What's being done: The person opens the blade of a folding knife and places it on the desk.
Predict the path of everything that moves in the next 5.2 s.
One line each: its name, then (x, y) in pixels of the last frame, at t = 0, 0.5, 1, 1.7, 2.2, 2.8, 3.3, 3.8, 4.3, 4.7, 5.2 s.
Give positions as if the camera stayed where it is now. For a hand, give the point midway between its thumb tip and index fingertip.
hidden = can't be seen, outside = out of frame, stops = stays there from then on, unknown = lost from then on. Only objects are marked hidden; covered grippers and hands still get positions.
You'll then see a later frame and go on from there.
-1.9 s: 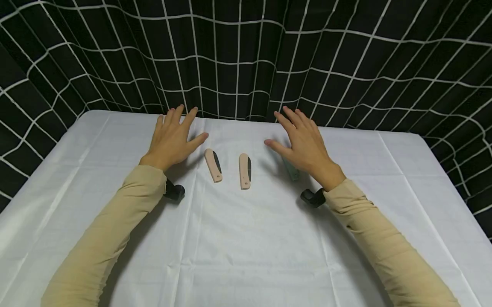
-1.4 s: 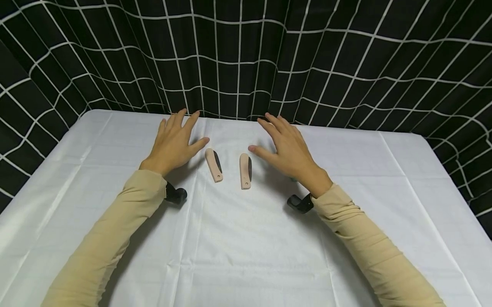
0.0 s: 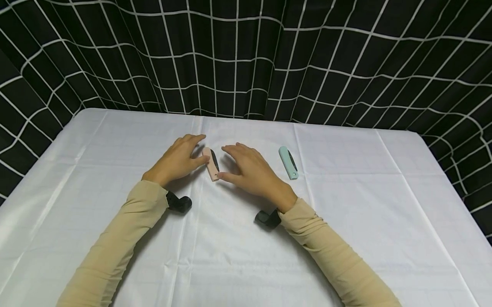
pink folding knife: (212, 165) (212, 165) (212, 166) (211, 167) (213, 167) (222, 164) (225, 168) (225, 166) (225, 169) (225, 170) (224, 162)
left hand: (221, 147) (223, 154) (223, 156) (223, 152) (225, 148) (232, 147) (235, 150) (233, 148) (236, 151) (237, 155) (230, 147)
right hand: (233, 161) (231, 171) (231, 173) (230, 174) (231, 166) (240, 156) (241, 156) (246, 153) (244, 153) (244, 154) (255, 146)

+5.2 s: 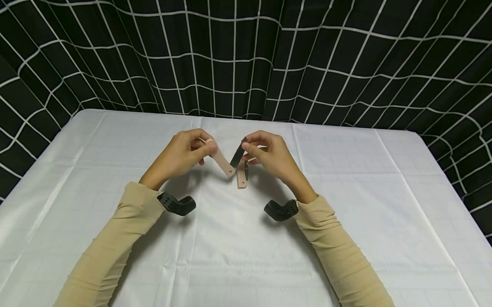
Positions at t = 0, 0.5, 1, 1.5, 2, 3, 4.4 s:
pink folding knife: (223, 162) (222, 157) (225, 160) (225, 159) (227, 153) (224, 141) (228, 139)
left hand: (229, 147) (227, 143) (229, 150) (230, 150) (228, 143) (222, 131) (224, 135)
right hand: (254, 146) (259, 144) (259, 145) (259, 144) (265, 139) (270, 135) (273, 134)

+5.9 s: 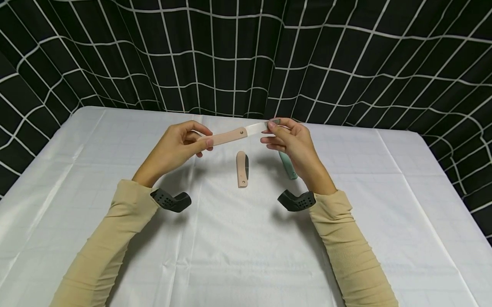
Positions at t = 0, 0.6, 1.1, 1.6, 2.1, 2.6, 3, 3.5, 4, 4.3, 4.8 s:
pink folding knife: (231, 136) (232, 139) (226, 138) (221, 139) (215, 142) (211, 147) (211, 149) (212, 151) (218, 149) stops
left hand: (227, 140) (227, 148) (224, 149) (221, 150) (215, 153) (213, 159) (214, 162) (215, 163) (219, 159) (225, 160) (237, 167)
right hand: (277, 127) (278, 128) (275, 127) (267, 127) (258, 131) (253, 133) (253, 134) (254, 136) (255, 138) (259, 141) (258, 151)

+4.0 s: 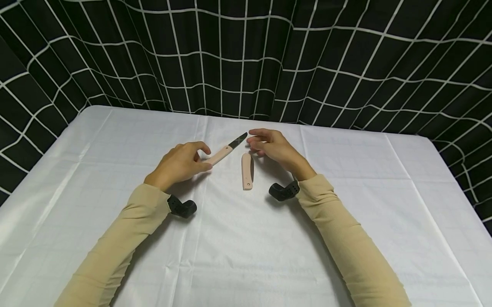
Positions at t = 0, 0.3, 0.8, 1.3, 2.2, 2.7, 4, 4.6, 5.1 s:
pink folding knife: (247, 171) (247, 171) (247, 171) (247, 171) (246, 177) (246, 177) (245, 184) (248, 186) (245, 183)
left hand: (224, 160) (230, 162) (243, 169) (252, 177) (255, 190) (255, 190) (253, 164) (253, 165) (248, 160)
right hand: (260, 140) (265, 143) (264, 153) (264, 160) (261, 162) (263, 160) (259, 167) (258, 167) (263, 160)

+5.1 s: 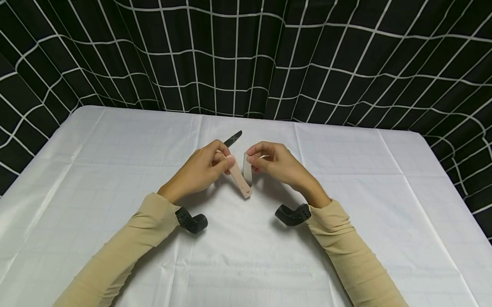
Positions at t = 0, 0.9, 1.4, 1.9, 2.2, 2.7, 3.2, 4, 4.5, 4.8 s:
pink folding knife: (240, 181) (241, 179) (237, 166) (236, 165) (238, 169) (238, 162) (238, 159) (239, 159) (238, 149) (238, 143)
left hand: (243, 158) (245, 162) (238, 152) (237, 150) (240, 156) (239, 152) (237, 151) (238, 150) (235, 141) (232, 136)
right hand: (258, 158) (258, 158) (271, 147) (268, 147) (268, 148) (272, 144) (275, 142) (274, 143) (281, 138) (285, 135)

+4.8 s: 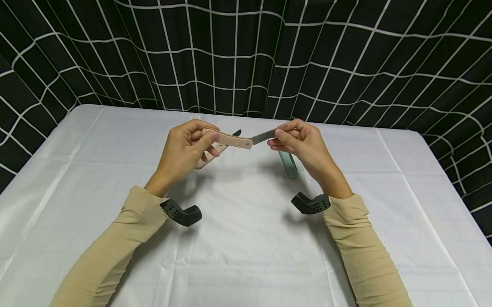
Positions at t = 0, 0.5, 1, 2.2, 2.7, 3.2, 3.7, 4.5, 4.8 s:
pink folding knife: (238, 142) (245, 146) (243, 147) (239, 131) (247, 140) (252, 150) (246, 153) (242, 155) (241, 158)
left hand: (232, 135) (240, 145) (239, 147) (233, 132) (241, 148) (246, 164) (246, 165) (243, 165) (242, 168)
right hand: (284, 134) (287, 129) (284, 131) (287, 130) (289, 128) (291, 131) (283, 135) (275, 143) (273, 146)

